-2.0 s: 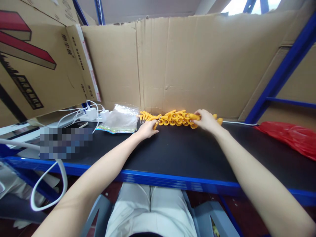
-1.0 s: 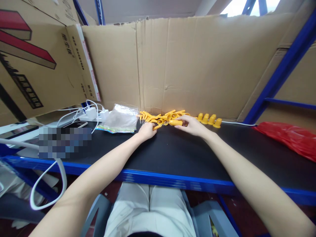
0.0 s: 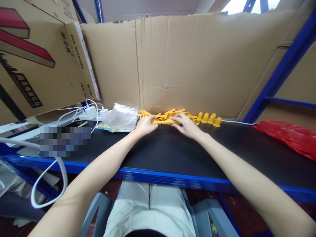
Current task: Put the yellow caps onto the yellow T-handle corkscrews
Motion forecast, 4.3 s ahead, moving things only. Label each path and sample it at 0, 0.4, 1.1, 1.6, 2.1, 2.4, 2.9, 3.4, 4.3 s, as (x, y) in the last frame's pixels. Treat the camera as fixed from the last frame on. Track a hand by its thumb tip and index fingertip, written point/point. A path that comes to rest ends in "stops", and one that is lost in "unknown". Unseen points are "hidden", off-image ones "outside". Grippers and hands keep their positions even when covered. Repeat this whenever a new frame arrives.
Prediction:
left hand: (156, 124)/(156, 120) (155, 123)/(156, 118) (160, 124)/(158, 118) (160, 123)/(157, 119) (160, 123)/(157, 118) (160, 123)/(157, 119) (161, 123)/(158, 119) (161, 122)/(157, 119) (158, 118)/(158, 120)
right hand: (173, 125)/(168, 119) (174, 124)/(172, 117) (176, 120)/(173, 114) (176, 120)/(173, 117) (175, 121)/(174, 116) (176, 122)/(174, 117) (176, 117)/(178, 124) (175, 116)/(173, 121) (174, 116)/(173, 123)

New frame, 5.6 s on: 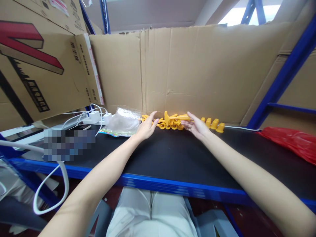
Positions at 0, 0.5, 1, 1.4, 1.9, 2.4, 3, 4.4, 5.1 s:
yellow corkscrew cap: (185, 118) (172, 116) (167, 119) (166, 118) (166, 119) stops
left hand: (158, 120)/(157, 113) (149, 125)/(151, 125) (145, 130)/(146, 127) (145, 134)/(148, 127) (146, 133)/(148, 128) (150, 132)/(154, 128) (154, 128)/(156, 126) (155, 124)/(150, 123) (158, 127)/(155, 126)
right hand: (186, 112)/(188, 117) (169, 119)/(172, 115) (166, 122)/(169, 118) (163, 121)/(167, 117) (165, 119)/(168, 118) (165, 120)/(165, 116) (166, 119)/(167, 116) (185, 112)/(185, 105) (215, 131)/(216, 129)

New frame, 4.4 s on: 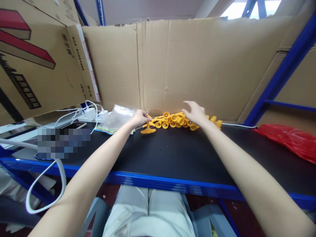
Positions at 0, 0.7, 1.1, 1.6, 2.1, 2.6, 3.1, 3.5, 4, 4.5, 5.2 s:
yellow T-handle corkscrew: (148, 129) (152, 131) (152, 127) (150, 121) (150, 119) (149, 119) (151, 124) stops
yellow corkscrew cap: (219, 124) (219, 124) (219, 124) (222, 124) (224, 108) (176, 120) (175, 124) (168, 124) (167, 123) stops
left hand: (152, 121)/(148, 121) (156, 124)/(153, 124) (155, 129)/(152, 130) (150, 124)/(152, 121) (151, 121)/(151, 117) (149, 122)/(149, 115) (150, 127)/(151, 121) stops
right hand: (183, 110)/(183, 103) (212, 129)/(213, 127) (209, 127)/(212, 126) (210, 128)/(216, 125) (220, 111)/(221, 110) (177, 123)/(176, 118) (176, 127)/(176, 124) (169, 127)/(167, 123) (170, 125)/(170, 123) (168, 120)/(169, 122) (168, 118)/(168, 126)

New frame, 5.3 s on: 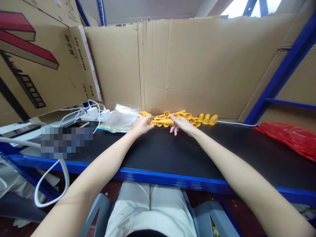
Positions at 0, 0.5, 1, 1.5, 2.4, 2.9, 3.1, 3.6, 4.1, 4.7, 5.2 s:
yellow T-handle corkscrew: (155, 121) (155, 120) (155, 119) (155, 120) (155, 120) (155, 120) (155, 120) (157, 119) (157, 119) (157, 119) (165, 109)
yellow corkscrew cap: (167, 121) (168, 120) (167, 118) (167, 119) (167, 120) (168, 120) (168, 120) (170, 119) (170, 120) (169, 118) (177, 110)
left hand: (152, 124)/(153, 120) (154, 124)/(154, 119) (155, 125)/(154, 119) (157, 123)/(155, 119) (157, 123)/(155, 120) (158, 122)/(155, 119) (158, 122)/(155, 119) (159, 122)/(155, 118) (160, 124)/(156, 118) (159, 124)/(155, 118) (151, 119)/(149, 109)
right hand: (170, 115)/(169, 126) (171, 114)/(169, 124) (171, 121)/(169, 115) (171, 121)/(169, 116) (171, 119)/(170, 116) (171, 120)/(171, 121) (171, 118)/(172, 123) (172, 113)/(171, 120) (174, 112)/(172, 122) (171, 114)/(168, 120) (180, 108)/(180, 110)

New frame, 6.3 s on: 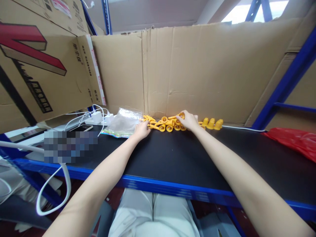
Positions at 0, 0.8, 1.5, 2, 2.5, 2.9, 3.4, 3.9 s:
yellow T-handle corkscrew: hidden (151, 132) (153, 130) (151, 127) (151, 130) (153, 125) (154, 126) (156, 127)
yellow corkscrew cap: hidden hidden (220, 122) (219, 122) (213, 120) (214, 101) (178, 128) (175, 126)
left hand: (147, 129)/(150, 125) (150, 119)/(150, 121) (157, 126)/(152, 130) (155, 130)/(150, 131) (155, 129)/(153, 130) (154, 127)/(152, 124) (154, 129)/(153, 127) (155, 129)/(154, 127)
right hand: (177, 116)/(181, 114) (194, 107)/(196, 106) (216, 129)/(216, 126) (206, 127)/(208, 125) (207, 123)/(208, 122) (209, 105)/(214, 100) (181, 131)/(178, 126) (177, 131)/(174, 126)

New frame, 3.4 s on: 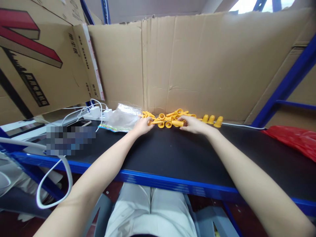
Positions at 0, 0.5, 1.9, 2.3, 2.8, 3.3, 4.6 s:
yellow corkscrew cap: (178, 124) (174, 122) (172, 121) stops
left hand: (153, 125)/(152, 123) (154, 125)/(153, 123) (158, 125)/(157, 120) (160, 123)/(158, 120) stops
right hand: (181, 128)/(177, 122) (176, 127)/(173, 122) (174, 124)/(172, 118) (174, 120)/(174, 122) (175, 123)/(173, 121) (174, 121)/(173, 122) (175, 116)/(171, 121)

